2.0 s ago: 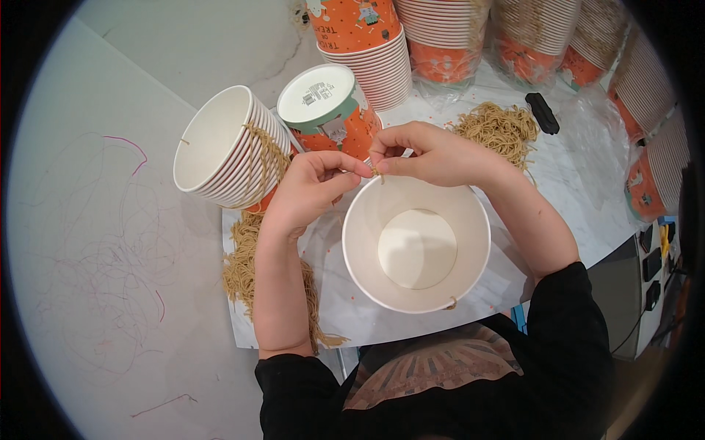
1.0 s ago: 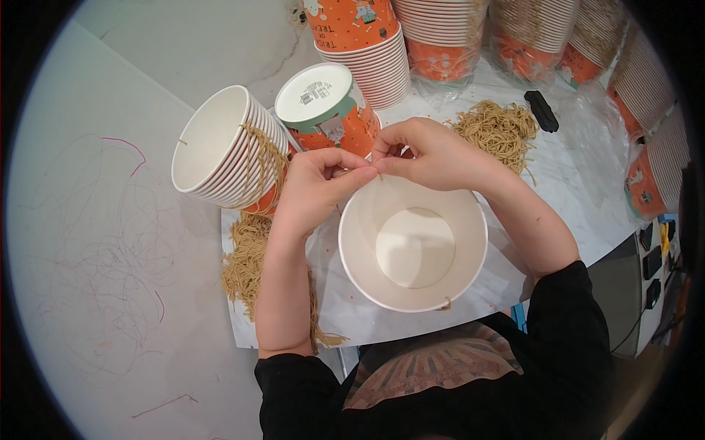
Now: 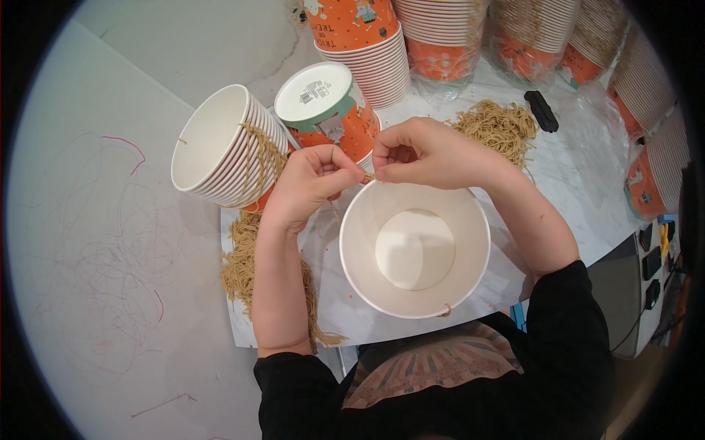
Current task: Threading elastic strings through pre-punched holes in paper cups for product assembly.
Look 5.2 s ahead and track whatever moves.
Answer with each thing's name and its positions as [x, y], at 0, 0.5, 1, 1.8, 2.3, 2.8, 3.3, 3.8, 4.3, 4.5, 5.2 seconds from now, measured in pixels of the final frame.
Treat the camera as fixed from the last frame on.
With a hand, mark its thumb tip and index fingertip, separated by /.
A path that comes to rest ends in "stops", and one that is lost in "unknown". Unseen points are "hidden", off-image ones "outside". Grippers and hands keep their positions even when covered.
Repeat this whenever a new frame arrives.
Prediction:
orange Halloween paper cup: [415, 246] [414, 249] [415, 253] [415, 258] [415, 258] [416, 265] [414, 264] [420, 270] [417, 272] [417, 271] [412, 263]
tan elastic string: [334, 214] [334, 216] [335, 218] [334, 224] [334, 225] [332, 231] [335, 238] [332, 237] [338, 240] [352, 226] [344, 215]
left hand: [359, 175]/[354, 173] [376, 177]/[374, 170] [363, 184]/[365, 176] [355, 171]/[358, 165] [358, 174]/[359, 171] [355, 182]/[356, 177] [375, 186]/[367, 190] [370, 190]/[362, 194] [355, 185]/[361, 155] [343, 159]/[350, 140] [317, 142]/[316, 131]
right hand: [382, 176]/[389, 176] [380, 179]/[387, 176] [382, 185]/[391, 182] [376, 190]/[383, 187] [375, 190]/[384, 187] [384, 197]/[393, 194] [382, 194]/[390, 193] [387, 203]/[392, 198] [385, 202]/[394, 200] [379, 196]/[383, 192] [382, 187]/[385, 184]

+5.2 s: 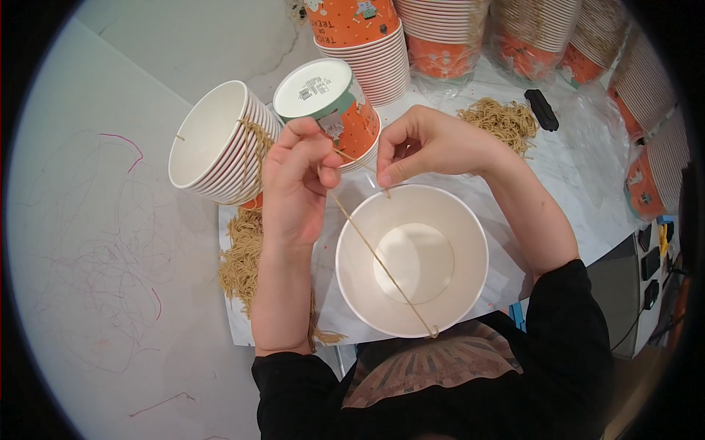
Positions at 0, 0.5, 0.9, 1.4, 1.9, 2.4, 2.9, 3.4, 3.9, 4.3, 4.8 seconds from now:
orange Halloween paper cup: [412, 261] [392, 257] [388, 258] [391, 258] [390, 248] [384, 237] [383, 231] [341, 213] [153, 102] [176, 114] [190, 120]
tan elastic string: [344, 212] [310, 219] [306, 219] [313, 214] [313, 207] [318, 230] [326, 257] [295, 219] [234, 170] [196, 139] [209, 149]
left hand: [317, 138]/[316, 127] [278, 140]/[265, 137] [270, 139]/[257, 149] [276, 137]/[268, 148] [278, 133]/[267, 143] [304, 146]/[300, 133] [287, 213]/[304, 191] [177, 232]/[179, 226] [107, 216]/[85, 191] [155, 158]/[131, 145] [169, 163]/[152, 142]
right hand: [382, 184]/[386, 181] [378, 174]/[376, 179] [367, 175]/[365, 185] [368, 179]/[366, 184] [373, 172]/[370, 178] [450, 231]/[426, 205] [460, 272]/[454, 267] [469, 254]/[479, 194] [218, 63]/[207, 47] [239, 64]/[225, 61] [250, 73]/[226, 85]

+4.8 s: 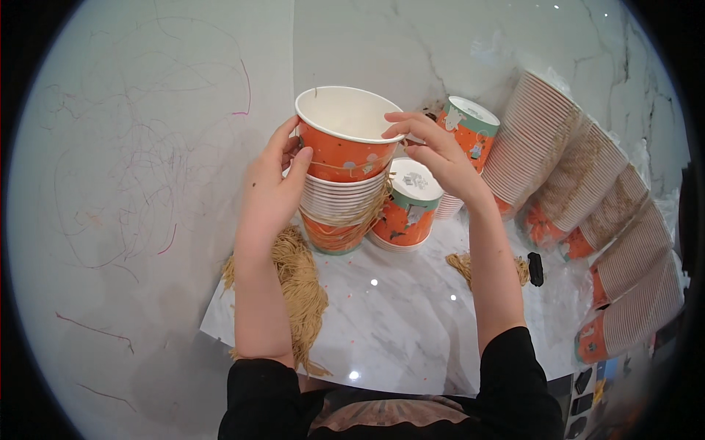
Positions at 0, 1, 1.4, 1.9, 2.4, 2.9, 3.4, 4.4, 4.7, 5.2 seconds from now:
orange Halloween paper cup: [348, 136] [341, 149] [341, 151] [339, 154] [339, 154] [335, 157] [334, 157] [386, 163] stops
tan elastic string: [344, 167] [344, 188] hidden hidden hidden hidden hidden hidden hidden hidden
orange Halloween paper cup: [408, 202] [408, 202] [408, 202] [408, 202] [408, 202] [408, 202] [408, 202] [414, 205] [425, 211] [425, 225]
short stack of orange paper cups: hidden hidden hidden hidden hidden hidden hidden [425, 244] [433, 254] [443, 259]
left hand: [307, 148]/[297, 119] [312, 149]/[296, 142] [302, 151]/[297, 149] [306, 165]/[296, 161] [278, 147]/[264, 134] [294, 130]/[293, 128] [294, 129]/[294, 128] [422, 203]/[418, 192] [427, 191]/[420, 183] [441, 206]/[431, 202]
right hand: [410, 147]/[390, 139] [389, 149]/[384, 145] [387, 141]/[381, 138] [384, 147]/[378, 145] [398, 146]/[388, 137] [381, 168]/[382, 166] [382, 172]/[384, 163] outside/[528, 436] [451, 323]/[453, 313] [424, 286]/[423, 271]

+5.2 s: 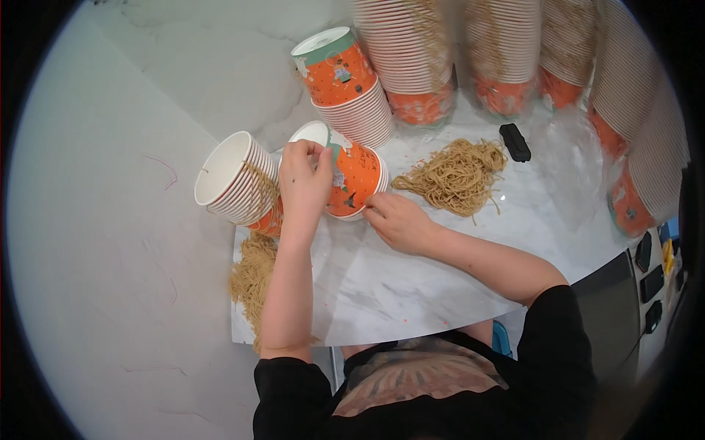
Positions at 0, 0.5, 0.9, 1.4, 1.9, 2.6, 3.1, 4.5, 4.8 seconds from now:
orange Halloween paper cup: [338, 172] [342, 171] [336, 173] [316, 140] [363, 235] [337, 245] [370, 237] [375, 251] [375, 251]
short stack of orange paper cups: [377, 191] [379, 194] [371, 201] [354, 196] [321, 157] stops
left hand: [328, 151]/[319, 152] [341, 160]/[333, 157] [313, 160]/[307, 162] [283, 139]/[282, 137] [280, 213]/[298, 204] [332, 215]/[350, 207] [337, 227]/[348, 216] [332, 185]/[334, 173] [364, 161]/[382, 158]
right hand: [380, 224]/[368, 211] [377, 233]/[371, 224] [378, 210]/[376, 199] [378, 214]/[374, 202] [373, 221]/[359, 201] [404, 174]/[400, 169] [435, 177]/[438, 167] [379, 118]/[384, 120] [382, 120]/[386, 118]

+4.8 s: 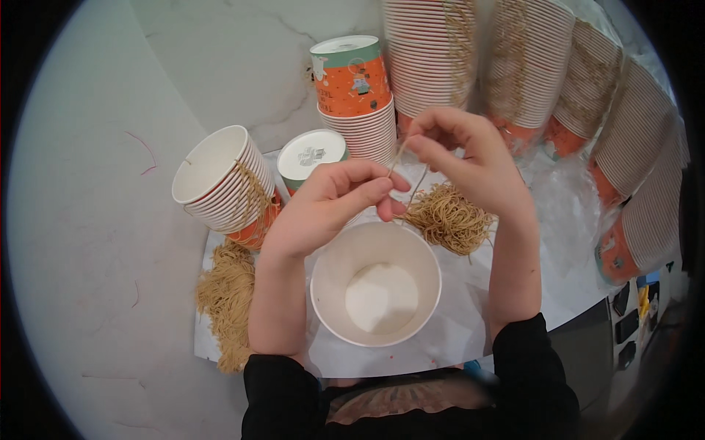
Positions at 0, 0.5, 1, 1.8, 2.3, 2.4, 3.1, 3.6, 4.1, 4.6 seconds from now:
orange Halloween paper cup: [376, 285] [376, 285] [376, 285] [376, 285] [376, 285] [376, 285] [376, 285] [387, 270] [378, 177] [383, 191]
tan elastic string: [403, 152] [414, 137] [485, 126] [382, 189] [385, 194] [386, 195] [396, 188] [439, 153] [413, 149] [389, 160]
left hand: [387, 186]/[403, 185] [325, 176]/[334, 185] [332, 169]/[337, 176] [362, 183]/[362, 210] [352, 177]/[360, 218] [352, 177]/[361, 220] [374, 185]/[382, 223] [446, 320]/[426, 298] [348, 230]/[335, 215] [378, 226]/[368, 139]
right hand: [413, 144]/[416, 142] [503, 101]/[503, 105] [511, 115]/[510, 107] [387, 193]/[389, 184] [383, 199]/[385, 186] [381, 207]/[380, 191] [393, 191]/[393, 179] [434, 155]/[438, 150] [424, 152]/[422, 141] [407, 163]/[401, 153]

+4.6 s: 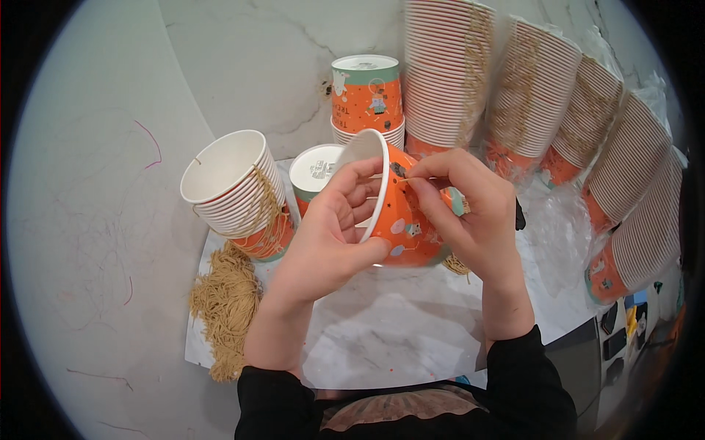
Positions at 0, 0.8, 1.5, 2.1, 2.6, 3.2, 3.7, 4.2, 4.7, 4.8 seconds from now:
orange Halloween paper cup: [397, 209] [392, 220] [338, 228] [376, 283] [370, 298] [413, 294] [404, 295] [414, 313] [427, 323] [426, 322]
tan elastic string: [410, 180] [403, 184] [406, 235] [395, 224] [398, 237] [384, 236] [374, 236] [387, 272] [354, 261] [349, 251]
left hand: [398, 241]/[388, 158] [384, 198]/[396, 172] [367, 212]/[366, 204] [383, 226]/[384, 218] [381, 245]/[379, 237] [371, 240]/[370, 234] [366, 225]/[379, 193] [381, 269]/[402, 231] [331, 257]/[327, 266] [328, 241]/[320, 247]
right hand: [425, 184]/[422, 175] [414, 187]/[418, 179] [395, 208]/[391, 199] [409, 222]/[405, 214] [409, 245]/[403, 241] [396, 239]/[394, 233] [391, 240]/[391, 234] [401, 275]/[392, 270] [398, 283]/[389, 281] [395, 281]/[387, 279]

